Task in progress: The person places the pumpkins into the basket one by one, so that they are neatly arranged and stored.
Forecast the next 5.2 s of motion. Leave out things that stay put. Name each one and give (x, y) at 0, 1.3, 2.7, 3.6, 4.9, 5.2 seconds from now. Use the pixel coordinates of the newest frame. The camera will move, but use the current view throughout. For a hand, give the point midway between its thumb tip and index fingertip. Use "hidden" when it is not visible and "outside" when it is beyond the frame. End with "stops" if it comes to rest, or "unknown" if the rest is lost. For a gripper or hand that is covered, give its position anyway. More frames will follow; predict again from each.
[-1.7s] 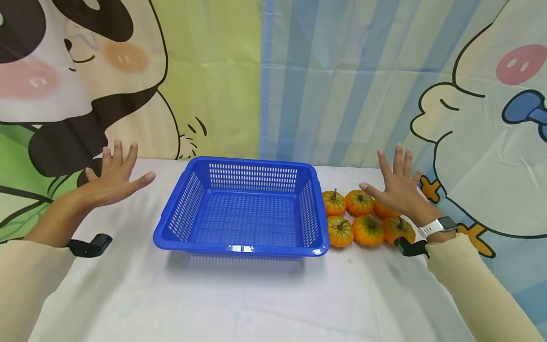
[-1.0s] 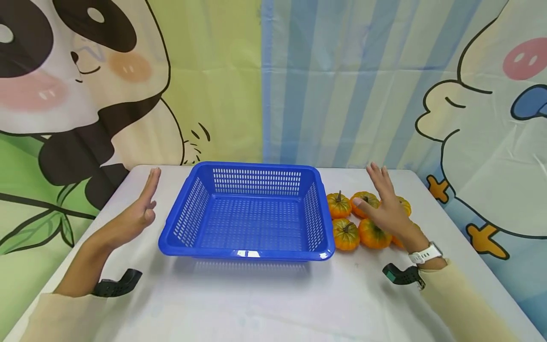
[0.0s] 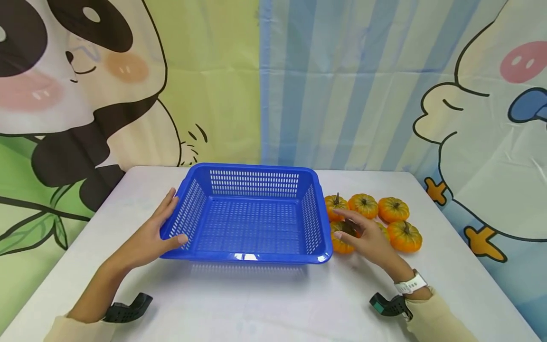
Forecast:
small orange pumpkin: (343, 238) (341, 240) (347, 219) (339, 186) (281, 172) (266, 175)
right hand: (334, 223) (331, 241) (345, 214) (337, 181) (277, 166) (261, 170)

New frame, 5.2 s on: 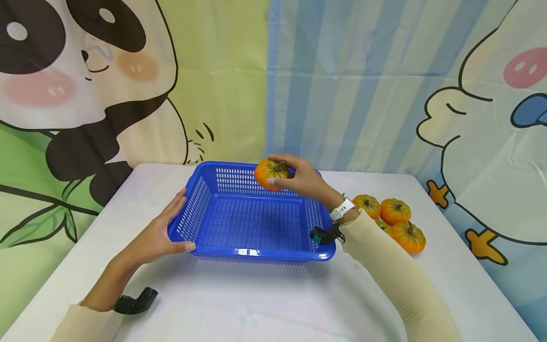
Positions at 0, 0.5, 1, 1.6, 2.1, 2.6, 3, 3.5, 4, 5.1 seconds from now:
small orange pumpkin: (272, 174) (259, 175) (240, 181) (234, 190) (236, 202) (239, 202) (236, 201) (224, 201) stops
right hand: (266, 169) (250, 170) (229, 178) (225, 187) (227, 200) (232, 199) (229, 198) (218, 199) (212, 199) (217, 177)

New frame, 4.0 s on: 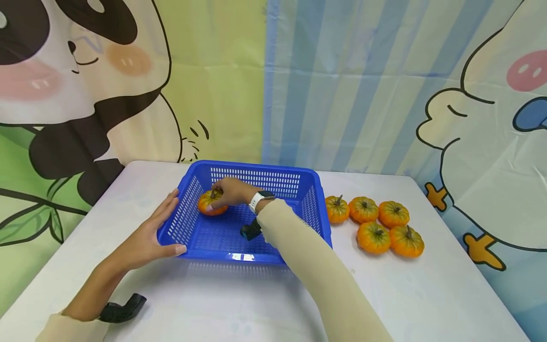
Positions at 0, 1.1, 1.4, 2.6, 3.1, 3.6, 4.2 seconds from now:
right hand: (206, 200) (211, 177) (217, 173) (254, 167) (266, 161) (289, 158) (311, 166)

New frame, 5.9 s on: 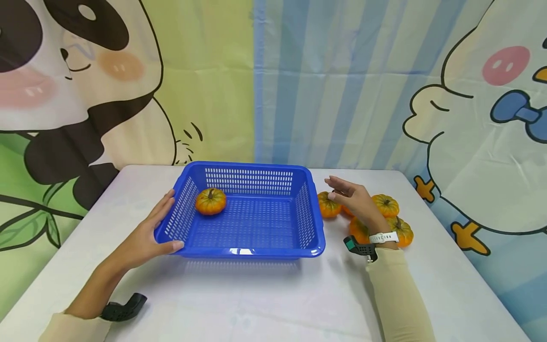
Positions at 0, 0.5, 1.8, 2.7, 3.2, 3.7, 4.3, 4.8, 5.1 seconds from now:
small orange pumpkin: (329, 205) (329, 205) (328, 205) (329, 190) (330, 181) (326, 171) (305, 166) (291, 161) (280, 161)
right hand: (327, 186) (328, 189) (325, 201) (329, 188) (332, 179) (328, 169) (306, 165) (292, 160) (280, 160)

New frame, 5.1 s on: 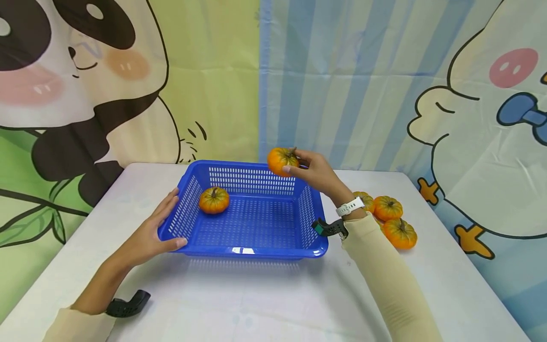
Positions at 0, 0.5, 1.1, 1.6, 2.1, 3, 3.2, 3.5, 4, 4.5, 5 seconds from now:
small orange pumpkin: (283, 161) (272, 163) (259, 170) (253, 174) (248, 184) (249, 199) (248, 199) stops
right hand: (283, 161) (272, 161) (257, 167) (250, 171) (244, 184) (244, 198) (243, 198) (241, 198) (240, 199) (240, 200) (243, 196)

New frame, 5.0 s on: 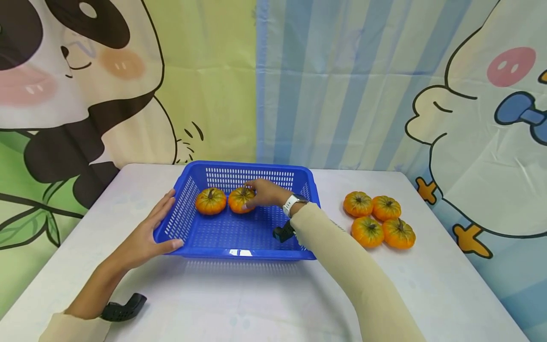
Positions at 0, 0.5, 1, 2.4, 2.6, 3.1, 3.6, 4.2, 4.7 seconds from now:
right hand: (240, 197) (237, 188) (240, 173) (270, 177) (283, 183) (314, 193) (346, 206) (385, 219) (376, 222)

